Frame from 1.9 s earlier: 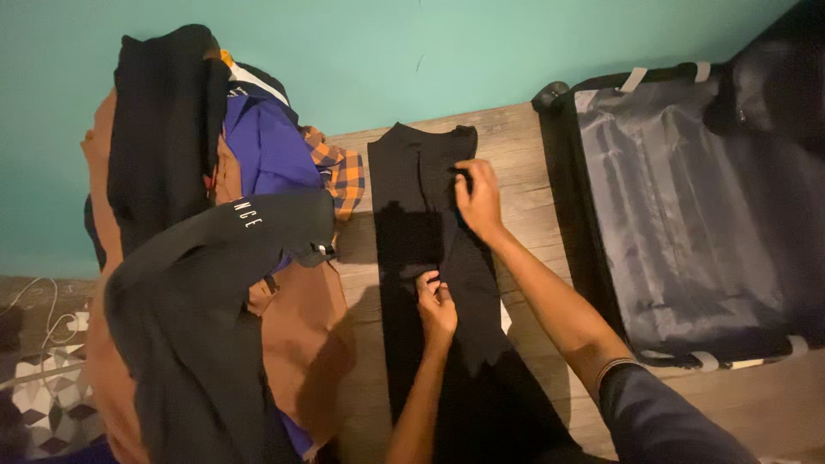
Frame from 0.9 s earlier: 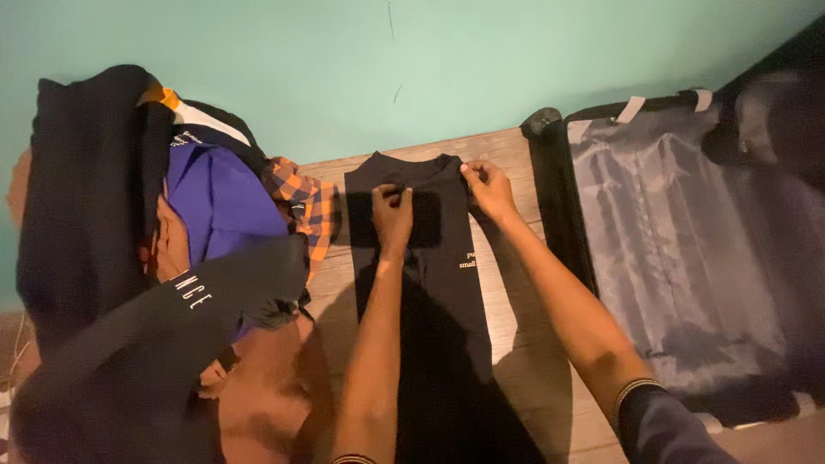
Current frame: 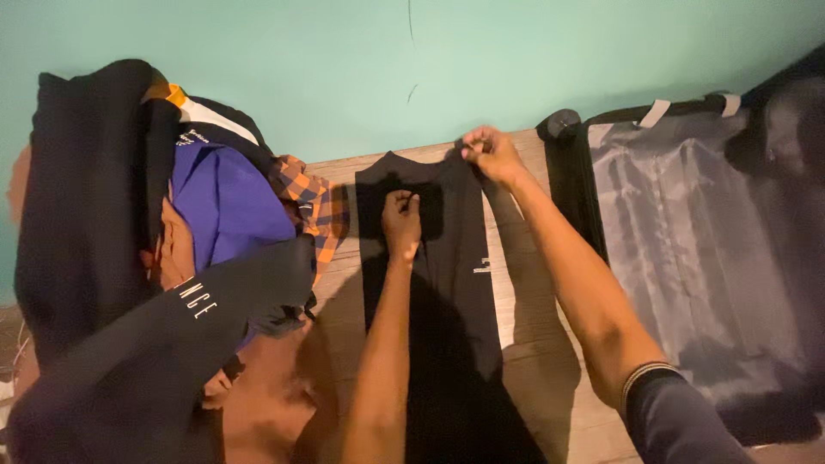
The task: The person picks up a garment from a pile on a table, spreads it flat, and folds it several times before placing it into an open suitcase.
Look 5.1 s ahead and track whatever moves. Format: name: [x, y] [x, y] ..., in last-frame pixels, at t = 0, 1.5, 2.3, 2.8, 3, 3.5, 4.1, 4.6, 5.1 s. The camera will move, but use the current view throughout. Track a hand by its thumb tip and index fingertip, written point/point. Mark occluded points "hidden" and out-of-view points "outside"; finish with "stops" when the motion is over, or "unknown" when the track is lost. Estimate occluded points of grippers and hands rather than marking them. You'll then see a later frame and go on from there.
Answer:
black T-shirt with small white lettering: [436, 307] [442, 307] [447, 343] [446, 331] [446, 336] [447, 346] [440, 332] [450, 355] [447, 346]
left hand: [416, 195]/[410, 195] [411, 195]/[401, 191] [494, 457]/[489, 434] [500, 407]/[495, 391] [504, 408]/[500, 394] [502, 419]/[506, 419] [460, 425]/[450, 402] [461, 459]/[445, 433] [438, 323]/[430, 310]
right hand: [466, 155]/[467, 145] [437, 207]/[442, 169] outside/[532, 426] outside outside outside outside outside [466, 410]/[472, 386]

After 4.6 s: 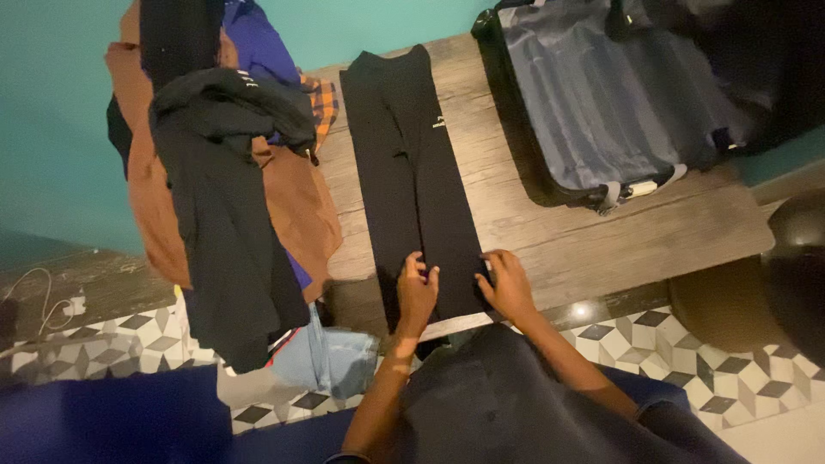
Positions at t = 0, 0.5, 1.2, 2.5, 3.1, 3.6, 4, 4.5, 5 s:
left hand: [435, 268]/[420, 254] [405, 179]/[399, 175] [403, 156]/[399, 162] [375, 107]/[368, 103] [388, 112]/[381, 91] [389, 128]/[374, 107] [401, 250]/[383, 229] [430, 288]/[396, 260] [436, 297]/[400, 266]
right hand: [480, 277]/[486, 257] [431, 223]/[433, 205] [423, 185]/[423, 165] [427, 181]/[429, 167] [393, 103]/[389, 81] [390, 109]/[388, 85] [414, 170]/[410, 145] [455, 280]/[449, 248] [458, 305]/[449, 277]

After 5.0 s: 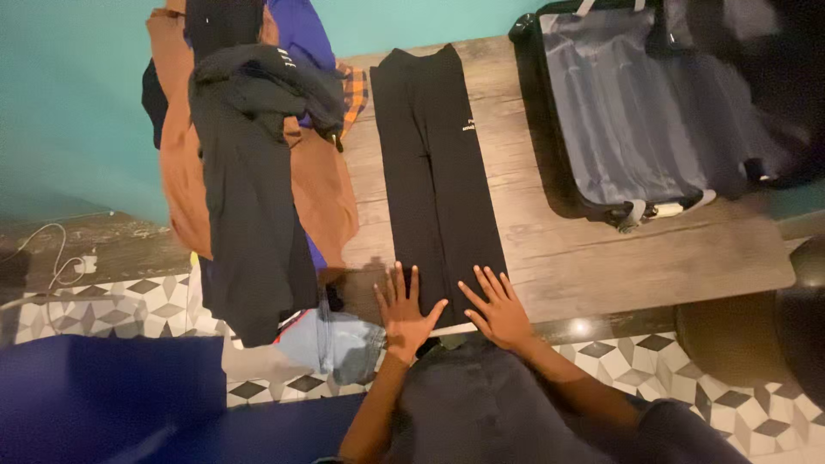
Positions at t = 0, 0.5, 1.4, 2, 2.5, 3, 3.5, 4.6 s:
black T-shirt with small white lettering: [436, 186] [434, 188] [438, 191] [439, 214] [435, 190] [437, 193] [437, 194] [444, 219]
left hand: [445, 301]/[412, 266] [417, 288]/[389, 265] [402, 301]/[410, 288] [393, 306]/[404, 295] [395, 231]/[391, 234] [398, 262]/[378, 259] [404, 285]/[388, 270] [447, 253]/[435, 224]
right hand: [466, 312]/[460, 282] [496, 279]/[506, 259] [506, 293]/[495, 282] [515, 296]/[514, 298] [490, 217]/[491, 218] [495, 234]/[501, 223] [502, 264]/[512, 249] [466, 247]/[476, 214]

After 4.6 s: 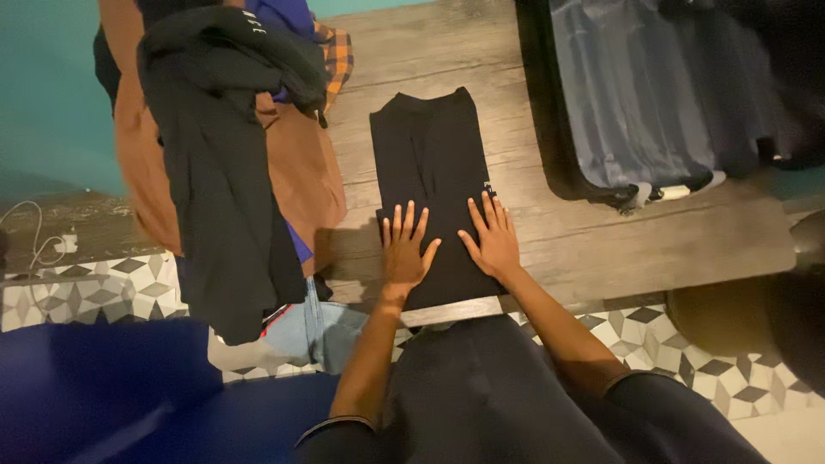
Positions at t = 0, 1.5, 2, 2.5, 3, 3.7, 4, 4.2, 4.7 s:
black T-shirt with small white lettering: [436, 204] [437, 221] [437, 210] [433, 200] [437, 196] [445, 230] [447, 204] [445, 199] [441, 208]
left hand: [439, 241]/[426, 209] [431, 196]/[402, 141] [429, 250]/[413, 218] [413, 279]/[385, 243] [404, 305]/[400, 287] [400, 313]/[396, 297] [387, 198]/[384, 200] [382, 160]/[379, 158] [386, 169]/[379, 169]
right hand: [459, 234]/[471, 199] [425, 167]/[429, 132] [452, 245]/[456, 209] [479, 259]/[483, 225] [502, 292]/[504, 273] [529, 298]/[525, 291] [520, 189]/[517, 195] [499, 149]/[499, 152] [479, 151]/[485, 154]

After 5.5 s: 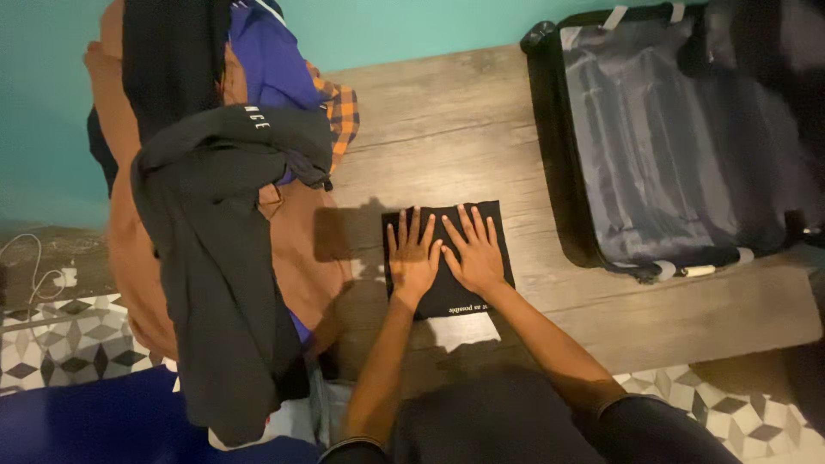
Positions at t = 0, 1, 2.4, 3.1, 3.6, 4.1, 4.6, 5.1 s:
black T-shirt with small white lettering: [447, 259] [450, 251] [459, 273] [463, 284] [465, 285] [466, 291] [469, 288] [469, 299]
left hand: [440, 238]/[431, 211] [450, 277]/[431, 246] [422, 268]/[396, 250] [410, 261]/[399, 258] [413, 251]/[394, 244] [450, 276]/[446, 251] [431, 315]/[410, 293] [441, 307]/[420, 294]
right hand: [443, 244]/[444, 213] [457, 276]/[463, 241] [503, 262]/[523, 239] [500, 242]/[507, 241] [509, 239]/[516, 239] [469, 280]/[471, 248] [511, 297]/[532, 276] [513, 300]/[519, 287]

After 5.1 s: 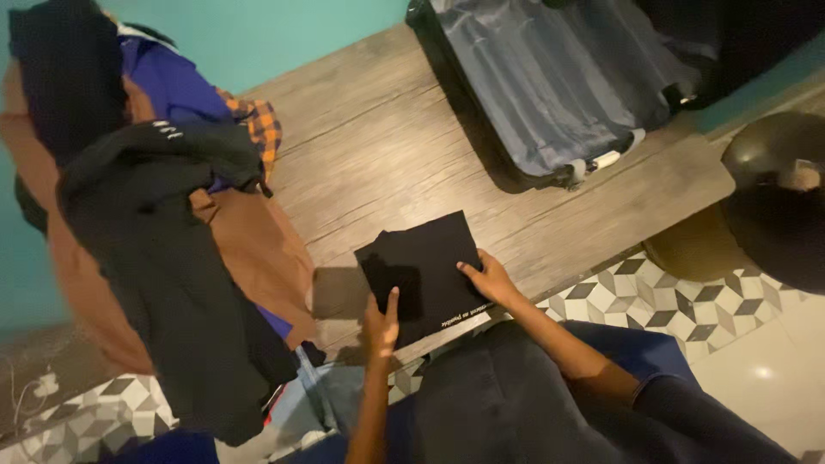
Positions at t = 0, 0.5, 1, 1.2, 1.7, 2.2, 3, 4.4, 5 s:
black T-shirt with small white lettering: [423, 277] [462, 246] [582, 109] [594, 94] [586, 113] [597, 98] [578, 110] [573, 112] [566, 116]
left hand: [397, 290]/[379, 289] [423, 249]/[396, 249] [554, 83]/[542, 83] [567, 62]/[549, 62] [572, 75]/[556, 62] [580, 104]/[559, 75] [597, 139]/[550, 90] [589, 150]/[553, 99] [585, 163]/[568, 104]
right hand: [460, 263]/[464, 253] [505, 234]/[503, 223] [614, 130]/[610, 122] [622, 117]/[621, 108] [592, 138]/[598, 144] [622, 127]/[628, 99] [599, 113]/[598, 105] [573, 103]/[579, 70] [587, 151]/[579, 113]

